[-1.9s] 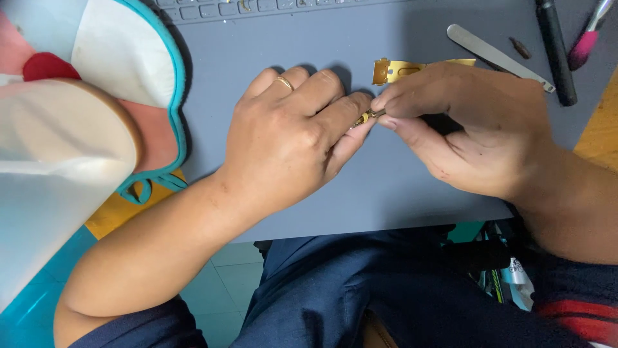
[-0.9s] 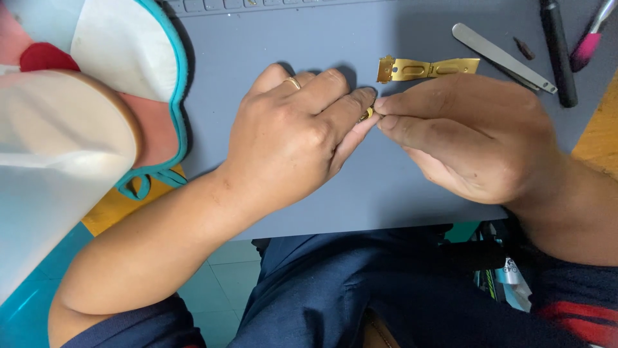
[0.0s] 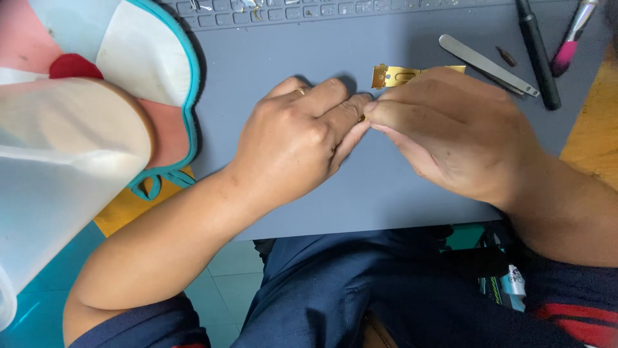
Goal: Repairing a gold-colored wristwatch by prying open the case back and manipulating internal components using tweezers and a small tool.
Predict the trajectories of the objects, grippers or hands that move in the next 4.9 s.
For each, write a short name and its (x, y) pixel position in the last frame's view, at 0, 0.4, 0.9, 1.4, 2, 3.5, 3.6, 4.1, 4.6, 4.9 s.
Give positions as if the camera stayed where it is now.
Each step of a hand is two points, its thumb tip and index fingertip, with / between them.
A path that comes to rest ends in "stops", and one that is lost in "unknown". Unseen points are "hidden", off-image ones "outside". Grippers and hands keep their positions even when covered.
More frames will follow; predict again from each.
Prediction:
gold watch case: (362, 118) (370, 117) (369, 121) (369, 125) (366, 122) hidden hidden (359, 159) (349, 158) (338, 147)
gold link watch band half: hidden (397, 125) hidden hidden hidden hidden hidden (411, 89) (377, 124) (371, 110)
gold link watch band half: hidden hidden hidden hidden hidden hidden hidden hidden (326, 173) (321, 161)
left hand: (368, 117)/(364, 105) (376, 120)/(368, 108) (373, 124)/(369, 117) (378, 127)/(371, 114) (373, 123)/(369, 111) (379, 133)/(371, 121) (377, 128)/(367, 119) (373, 146)/(367, 160) (356, 137)/(359, 151) (347, 119)/(359, 136)
right hand: (381, 114)/(372, 113) (365, 137)/(380, 101) (371, 132)/(395, 133) (391, 118)/(393, 113) (387, 118)/(382, 109) (375, 140)/(398, 140) (381, 138)/(399, 144) (462, 33)/(462, 37) (531, 49)/(528, 39) (504, 79)/(506, 53)

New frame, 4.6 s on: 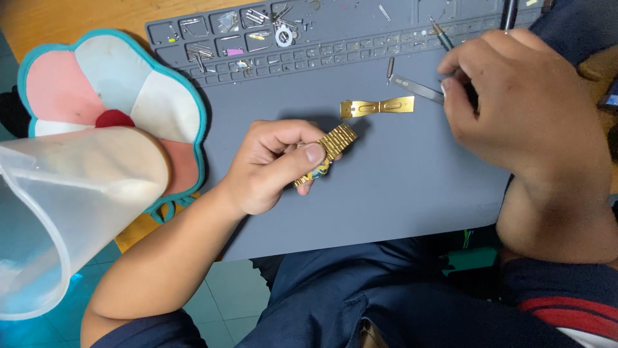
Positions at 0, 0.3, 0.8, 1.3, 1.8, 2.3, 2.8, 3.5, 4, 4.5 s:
gold watch case: (318, 168) (309, 161) (308, 156) (324, 161) (331, 158) (332, 158) (334, 157) (334, 162) (320, 168) (320, 170)
gold link watch band half: (336, 141) (331, 131) (334, 123) (337, 118) (343, 117) (342, 120) (342, 118) (343, 122) (342, 130) (342, 136)
gold link watch band half: (301, 181) (296, 172) (295, 176) (314, 174) (318, 174) (319, 174) (321, 173) (321, 177) (308, 181) (306, 183)
flat steel tweezers: (423, 91) (432, 91) (420, 128) (403, 183) (398, 186) (404, 184) (409, 186) (404, 189) (403, 197) (389, 193)
left hand: (320, 151)/(327, 164) (312, 139)/(326, 152) (307, 133)/(329, 148) (320, 145)/(342, 136) (321, 148)/(348, 135) (321, 148)/(348, 135) (322, 147)/(349, 137) (324, 149)/(353, 146) (317, 145)/(347, 152) (322, 149)/(338, 166)
right hand: (454, 80)/(452, 73) (445, 103)/(442, 84) (421, 64)/(427, 62) (380, 190)/(383, 164) (377, 181)/(383, 165) (374, 178)/(378, 169) (381, 167)/(390, 169) (381, 178)/(386, 164) (379, 204)/(401, 190) (368, 190)/(392, 186)

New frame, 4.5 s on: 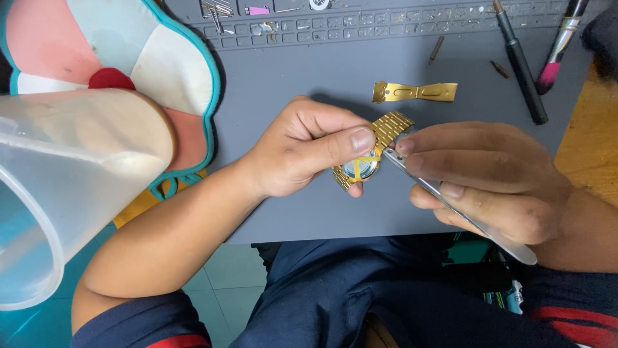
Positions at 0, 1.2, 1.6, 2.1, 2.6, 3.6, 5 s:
gold watch case: (359, 164) (358, 174) (352, 166) (357, 177) (358, 180) (344, 178) (349, 139)
gold link watch band half: (391, 128) (394, 135) (390, 122) (386, 142) (386, 145) (373, 140) (401, 63)
gold link watch band half: (342, 178) (339, 184) (334, 177) (340, 185) (341, 187) hidden (368, 169)
flat steel tweezers: (460, 206) (456, 219) (473, 238) outside (590, 12) (594, 52) hidden
left hand: (368, 142)/(379, 161) (369, 150)/(380, 167) (365, 137)/(387, 150) (374, 158)/(385, 169) (376, 163)/(384, 174) (361, 156)/(366, 176) (342, 158)/(363, 116)
right hand: (411, 191)/(452, 194) (410, 200)/(452, 213) (424, 199)/(469, 223) outside unknown

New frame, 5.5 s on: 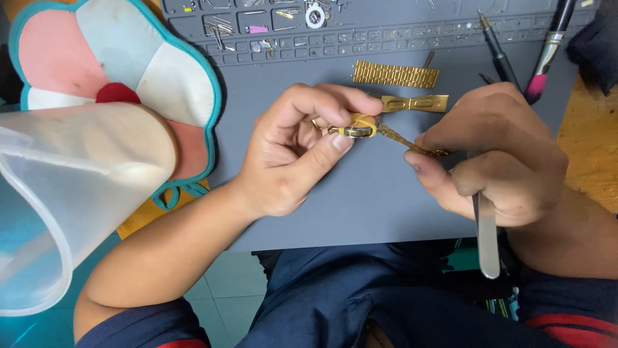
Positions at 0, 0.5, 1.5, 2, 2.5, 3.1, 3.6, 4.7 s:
gold watch case: (353, 127) (357, 133) (381, 158) (373, 151) (372, 143) (354, 136) (356, 130) (362, 128)
gold link watch band half: (410, 144) (400, 137) (416, 127) (388, 170) (379, 157) (372, 146) (370, 128) (393, 143)
flat steel tweezers: (484, 217) hidden hidden (442, 118) stops
small dark pin punch bit: (429, 59) (429, 59) (429, 59) hidden hidden hidden hidden (373, 127)
left hand: (346, 137)/(344, 126) (355, 141)/(366, 94) (373, 155)/(387, 155) (368, 151)/(381, 150) (372, 142)/(381, 143) (363, 140)/(372, 121) (355, 123)/(364, 108) (360, 126)/(370, 116)
right hand: (413, 151)/(468, 186) (419, 130)/(484, 150) (428, 132)/(497, 146) (449, 41)/(431, 46) (466, 46)/(470, 60) (445, 79)/(422, 72) (427, 81)/(423, 74) (384, 122)/(384, 132)

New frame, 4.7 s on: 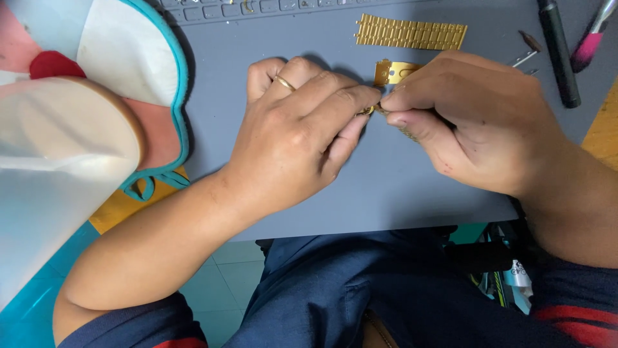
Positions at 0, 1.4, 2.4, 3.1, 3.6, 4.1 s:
gold watch case: (366, 111) (364, 110) (364, 111) (364, 117) (359, 125) (365, 142)
gold link watch band half: (406, 130) hidden hidden hidden (429, 109) (391, 125)
flat steel tweezers: (521, 61) (521, 61) (521, 61) (521, 61) (521, 61) (468, 102)
left hand: (364, 109)/(377, 95) (358, 107)/(375, 92) (366, 113)/(377, 95) (369, 112)/(380, 94) (375, 132)/(385, 113) (363, 149)/(375, 132)
right hand: (395, 102)/(394, 115) (384, 113)/(405, 110) (390, 101)/(404, 110) (390, 95)/(435, 129) (491, 17)/(490, 30) (467, 108)/(463, 86)

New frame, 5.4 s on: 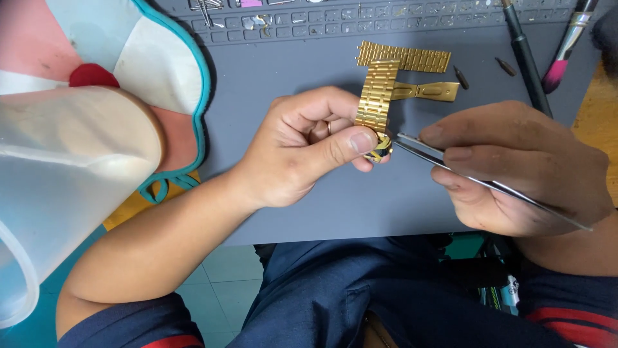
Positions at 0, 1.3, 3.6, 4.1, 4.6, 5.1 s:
gold watch case: (378, 146) (382, 149) (385, 148) (387, 153) (367, 161) (344, 120)
gold link watch band half: (378, 94) (382, 98) (382, 98) (387, 102) (391, 110) (419, 112)
flat steel tweezers: (491, 183) (482, 182) hidden hidden hidden (505, 101)
left hand: (367, 141)/(376, 130) (369, 145)/(376, 138) (373, 144)/(378, 139) (375, 149)/(379, 150) (369, 145)/(373, 151) (369, 127)/(378, 103)
right hand: (442, 156)/(451, 158) (438, 167)/(441, 155) outside/(527, 20) unknown

